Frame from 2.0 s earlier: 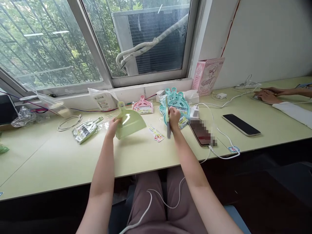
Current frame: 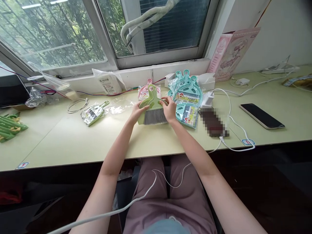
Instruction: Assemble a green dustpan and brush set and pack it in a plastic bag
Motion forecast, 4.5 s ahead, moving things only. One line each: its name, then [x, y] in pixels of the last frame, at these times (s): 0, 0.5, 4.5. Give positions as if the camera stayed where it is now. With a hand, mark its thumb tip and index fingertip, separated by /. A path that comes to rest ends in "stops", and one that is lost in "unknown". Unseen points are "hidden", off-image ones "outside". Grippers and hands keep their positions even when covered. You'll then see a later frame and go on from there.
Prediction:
green dustpan: [148, 108] [154, 109] [142, 100]
green brush with grey bristles: [154, 107] [156, 110] [143, 102]
left hand: [149, 105]/[149, 102] [151, 105]/[153, 106] [138, 103]/[137, 101]

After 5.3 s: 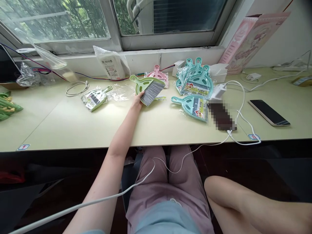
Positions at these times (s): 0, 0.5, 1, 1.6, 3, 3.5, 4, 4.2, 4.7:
green dustpan: [148, 86] [128, 81] [133, 85] [132, 84] [136, 86] [141, 86] [151, 92] [152, 91] [154, 91]
green brush with grey bristles: [149, 89] [131, 83] [135, 87] [134, 86] [138, 89] [142, 89] [151, 93] [152, 93] [153, 93]
colorful paper label: [159, 99] [159, 99] [157, 98] [159, 108] [160, 112] [155, 109] [156, 103] stops
left hand: [144, 91]/[142, 89] [126, 88]/[125, 82] [129, 89]/[128, 86] [130, 90]/[129, 85] [132, 90]/[133, 88] [136, 90]/[137, 89] [147, 93]/[148, 94] [149, 93]/[149, 95] [152, 101]/[150, 94]

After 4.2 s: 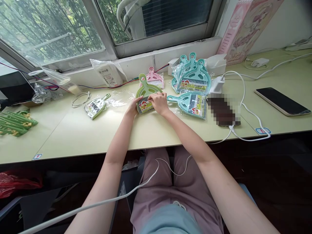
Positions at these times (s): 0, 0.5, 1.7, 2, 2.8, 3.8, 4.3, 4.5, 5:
green dustpan: [147, 94] [147, 94] [144, 90] [144, 89] [146, 88] [153, 86] [152, 89] [152, 87] [148, 90]
green brush with grey bristles: [147, 95] [147, 95] [145, 91] [145, 91] [147, 89] [153, 88] [153, 90] [152, 87] [149, 91]
colorful paper label: [147, 105] [148, 105] [149, 98] [149, 97] [150, 95] [156, 93] [155, 94] [155, 91] [152, 95]
clear plastic bag: [118, 101] [118, 101] [118, 101] [118, 101] [118, 101] [129, 102] [126, 99] [130, 98] [123, 104]
left hand: [144, 96]/[144, 98] [147, 103]/[145, 97] [143, 99]/[141, 92] [143, 100]/[142, 92] [129, 91]/[133, 90] [146, 104]/[147, 103] [140, 102]/[137, 96] [141, 98]/[142, 105] [134, 101]/[129, 97]
right hand: [149, 99]/[148, 101] [150, 99]/[149, 101] [153, 96]/[153, 96] [152, 97]/[153, 97] [154, 95]/[154, 95] [160, 94]/[160, 93] [159, 95]/[160, 94] [159, 94]/[160, 93] [156, 96]/[159, 94]

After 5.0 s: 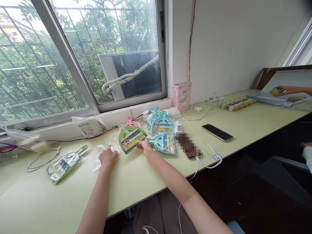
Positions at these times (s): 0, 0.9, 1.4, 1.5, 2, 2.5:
green dustpan: [130, 137] [128, 143] [127, 147] [127, 147] [128, 148] [129, 139]
green brush with grey bristles: [130, 138] [129, 144] [128, 148] [128, 147] [129, 149] [130, 140]
colorful paper label: [133, 141] [133, 145] [131, 148] [132, 148] [132, 150] [134, 142]
clear plastic bag: [105, 153] [105, 149] [99, 145] [100, 143] [108, 140] [115, 127]
left hand: [117, 149]/[111, 145] [115, 149]/[117, 148] [104, 146]/[106, 145] [103, 146]/[106, 145] [118, 142]/[120, 141] [123, 141]/[112, 133]
right hand: [137, 141]/[140, 139] [136, 144]/[136, 143] [135, 146]/[135, 145] [135, 146]/[135, 144] [134, 147]/[134, 146] [136, 142]/[137, 141]

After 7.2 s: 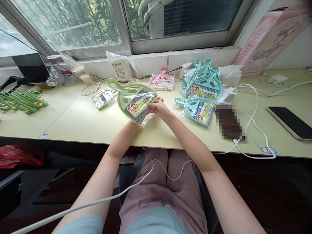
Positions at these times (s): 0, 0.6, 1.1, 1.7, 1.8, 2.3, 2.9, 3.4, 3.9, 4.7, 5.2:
green dustpan: [134, 100] [161, 83] [162, 84] [166, 81] [169, 80] [167, 82] [159, 89] [160, 89] stops
green brush with grey bristles: [135, 101] [161, 85] [162, 86] [167, 82] [169, 81] [167, 83] [160, 90] [161, 90] stops
colorful paper label: [140, 105] [163, 91] [163, 93] [168, 89] [170, 88] [169, 90] [163, 95] stops
clear plastic bag: [136, 105] [160, 85] [161, 88] [167, 85] [168, 84] [166, 85] [160, 95] [161, 94] [161, 94] [164, 93] [163, 92]
right hand: [144, 103]/[147, 102] [165, 93]/[168, 92] [166, 94]/[169, 93] [170, 91]/[173, 89] [172, 91]/[174, 89] [171, 93]/[173, 91] [166, 95]/[168, 94] [166, 94]/[169, 94] stops

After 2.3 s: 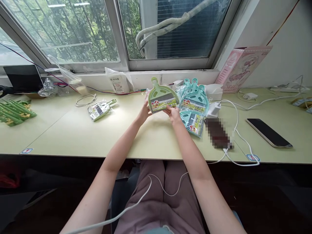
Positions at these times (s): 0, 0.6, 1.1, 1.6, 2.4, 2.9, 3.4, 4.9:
green dustpan: [161, 97] [154, 103] [156, 103] [156, 103] [158, 102] [157, 102] [142, 95] [149, 103]
green brush with grey bristles: [162, 98] [155, 103] [156, 104] [156, 103] [159, 102] [158, 102] [143, 96] [150, 103]
colorful paper label: [163, 104] [159, 108] [160, 109] [160, 109] [162, 107] [160, 107] [147, 98] [152, 108]
clear plastic bag: [161, 99] [156, 108] [156, 107] [156, 108] [159, 106] [158, 105] [145, 98] [150, 105]
left hand: [151, 102]/[154, 103] [153, 109]/[152, 105] [155, 110]/[153, 104] [155, 111]/[153, 102] [158, 110]/[157, 108] [157, 112]/[156, 108] [141, 105]/[140, 100] [144, 113]/[145, 110]
right hand: [165, 106]/[167, 105] [161, 108]/[163, 107] [161, 108]/[163, 107] [161, 108]/[164, 108] [163, 107]/[166, 107] [163, 108]/[165, 107] [173, 100]/[170, 98] [161, 103]/[161, 106]

